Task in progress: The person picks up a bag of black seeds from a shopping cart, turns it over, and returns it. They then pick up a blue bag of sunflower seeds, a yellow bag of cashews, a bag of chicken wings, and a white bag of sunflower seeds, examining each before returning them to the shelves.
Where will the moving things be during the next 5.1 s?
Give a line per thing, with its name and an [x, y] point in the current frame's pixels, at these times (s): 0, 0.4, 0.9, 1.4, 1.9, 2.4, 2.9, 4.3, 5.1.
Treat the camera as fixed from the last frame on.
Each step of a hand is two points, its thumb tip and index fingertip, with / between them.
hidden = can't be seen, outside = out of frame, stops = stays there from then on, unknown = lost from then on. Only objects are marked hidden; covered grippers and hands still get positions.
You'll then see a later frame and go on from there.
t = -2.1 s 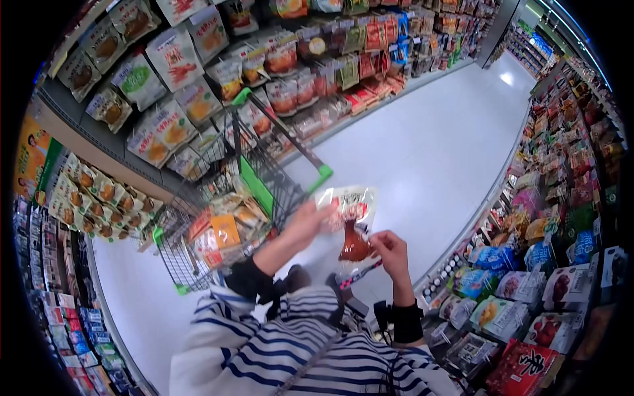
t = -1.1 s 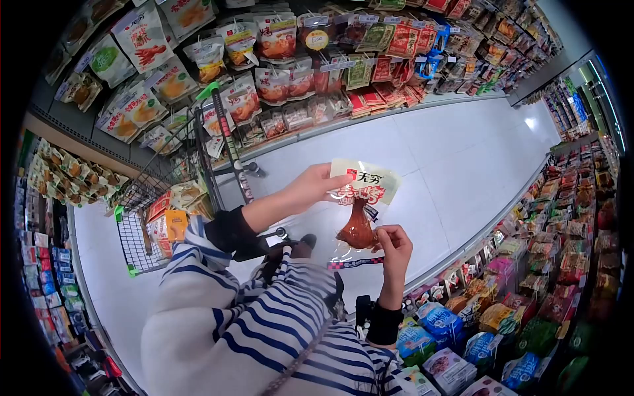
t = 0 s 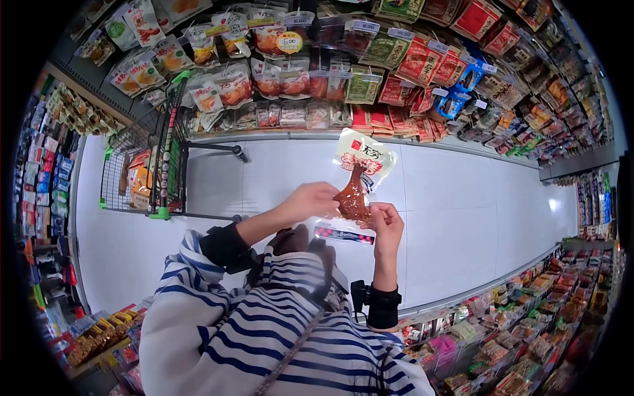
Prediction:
clear and cream chicken drumstick packet: [355, 186] [332, 132] [302, 54] [298, 48] [316, 36] [316, 52] [308, 49] [295, 23] [296, 23]
left hand: [336, 204]/[340, 198] [317, 164]/[320, 159] [298, 98]/[302, 94] [294, 93]/[298, 91] [310, 80]/[313, 78] [307, 96]/[309, 96] [300, 89]/[303, 91] [288, 56]/[289, 55] [289, 53]/[289, 53]
right hand: [376, 206]/[372, 206] [355, 164]/[352, 164] [337, 86]/[335, 87] [325, 71]/[321, 72] [336, 57]/[334, 58] [333, 65]/[332, 68] [322, 57]/[321, 59] [307, 28]/[307, 28] [309, 24]/[310, 29]

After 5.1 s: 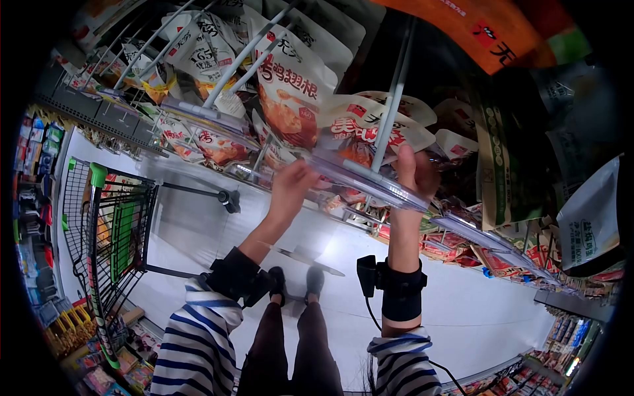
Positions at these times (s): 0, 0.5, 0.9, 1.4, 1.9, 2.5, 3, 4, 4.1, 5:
left hand: [315, 173]/[316, 171] [313, 180]/[310, 167] [299, 194]/[294, 177] [245, 268]/[244, 258] [166, 392]/[164, 373] unknown
right hand: [399, 146]/[395, 154] [398, 189]/[403, 169] [403, 220]/[397, 201] [386, 264]/[370, 251] [293, 355]/[273, 341] outside outside unknown

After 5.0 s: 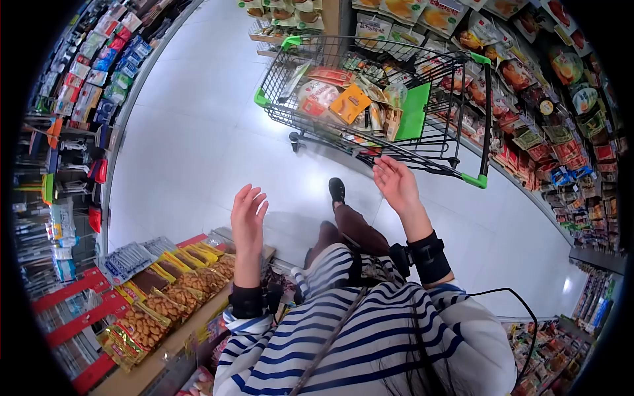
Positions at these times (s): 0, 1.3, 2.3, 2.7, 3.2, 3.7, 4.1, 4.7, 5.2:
yellow bag of cashews: [346, 109] [346, 109] [346, 109] [346, 109] [372, 34] [372, 7] [374, 13] [372, 19] [377, 17]
left hand: [248, 197]/[250, 185] [285, 41]/[288, 43] [346, 90]/[342, 90] [347, 100]/[348, 96] [361, 31]/[364, 28] outside [359, 10]/[360, 20] [353, 30]/[354, 34] [354, 34]/[358, 30]
right hand: [393, 161]/[383, 158] [404, 87]/[398, 86] [400, 110]/[397, 108] [409, 117]/[404, 114] [416, 66]/[411, 68] [380, 50]/[387, 37] [391, 44]/[393, 43] [389, 51]/[390, 53] [386, 57]/[391, 54]

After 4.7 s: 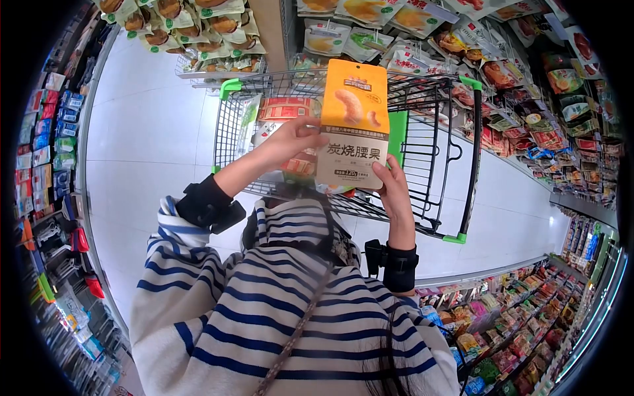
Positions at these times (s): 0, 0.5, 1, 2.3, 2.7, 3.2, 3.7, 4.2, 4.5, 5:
yellow bag of cashews: [353, 124] [361, 121] [362, 123] [360, 119] [304, 104] [323, 158] [339, 177] stops
left hand: [323, 138]/[321, 125] [324, 142]/[328, 120] [326, 144]/[331, 120] [330, 154]/[327, 118] [283, 126]/[277, 98] [302, 161]/[314, 143] [326, 168]/[335, 163] [305, 142]/[304, 131] [266, 131]/[261, 124] [270, 136]/[269, 135]
right hand: [375, 164]/[375, 154] [372, 172]/[376, 155] [372, 176]/[377, 156] [382, 166]/[382, 149] [403, 167]/[396, 158] [398, 179]/[390, 175] [389, 187]/[383, 184] [382, 180]/[376, 177] [375, 178]/[369, 176] [368, 179]/[362, 178]

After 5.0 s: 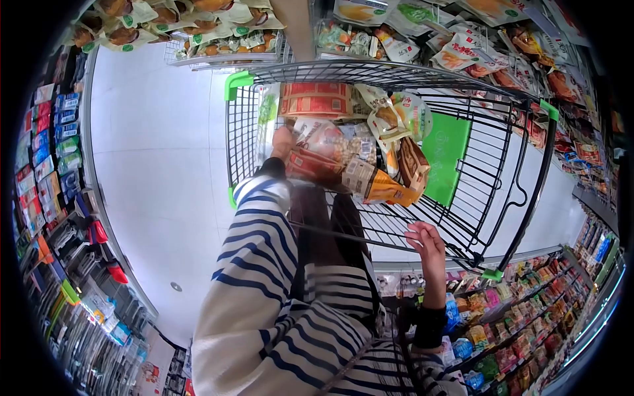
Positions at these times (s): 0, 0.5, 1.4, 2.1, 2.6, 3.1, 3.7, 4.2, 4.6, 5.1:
white and red bag of chicken wings: [319, 143] [323, 156] [323, 143] [314, 136] stops
clear and cream bag of sunflower seeds: hidden [365, 140] [365, 140] [365, 140] [367, 149] [376, 149] [407, 171] [508, 339] [523, 387] [535, 354]
left hand: [296, 135]/[295, 132] [310, 164]/[311, 166] [299, 142]/[300, 140] [355, 139]/[349, 136] [352, 132]/[348, 130] [359, 141]/[358, 132] [372, 151]/[370, 155] [449, 251]/[443, 242] [501, 346]/[504, 334] [460, 320]/[474, 286]
right hand: [426, 230]/[418, 224] [420, 231]/[412, 224] [420, 233]/[412, 227] [427, 225]/[420, 219] [439, 219]/[431, 213] [447, 217]/[439, 213] [473, 229]/[463, 221] [448, 262]/[477, 236] [467, 277]/[511, 256] [500, 304]/[523, 257]

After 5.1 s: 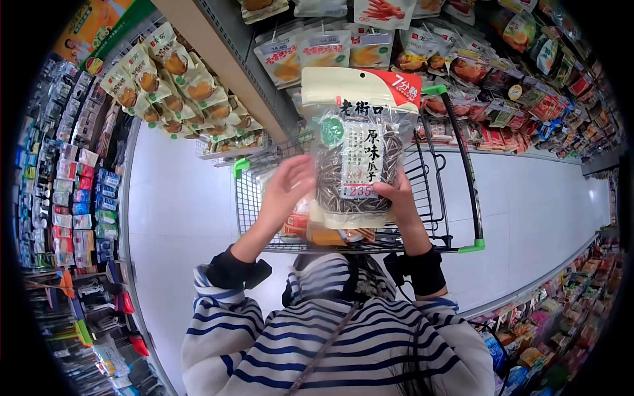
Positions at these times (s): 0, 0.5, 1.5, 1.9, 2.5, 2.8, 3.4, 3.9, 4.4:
clear and cream bag of sunflower seeds: [358, 148] [325, 157] [255, 265] [301, 295] [476, 346] [509, 347] [543, 309] [575, 267] [590, 253]
left hand: [312, 182]/[308, 159] [306, 201]/[300, 170] [255, 284]/[249, 248] [286, 299]/[289, 265] [434, 349]/[441, 315] [473, 354]/[481, 326] [519, 319]/[520, 297] [549, 277]/[549, 254] [572, 257]/[573, 242]
right hand: [374, 185]/[380, 153] [349, 193]/[354, 161] [283, 284]/[298, 253] [319, 311]/[337, 279] [460, 351]/[473, 326] [489, 355]/[501, 334] [527, 324]/[530, 307] [558, 285]/[557, 272] [576, 268]/[576, 256]

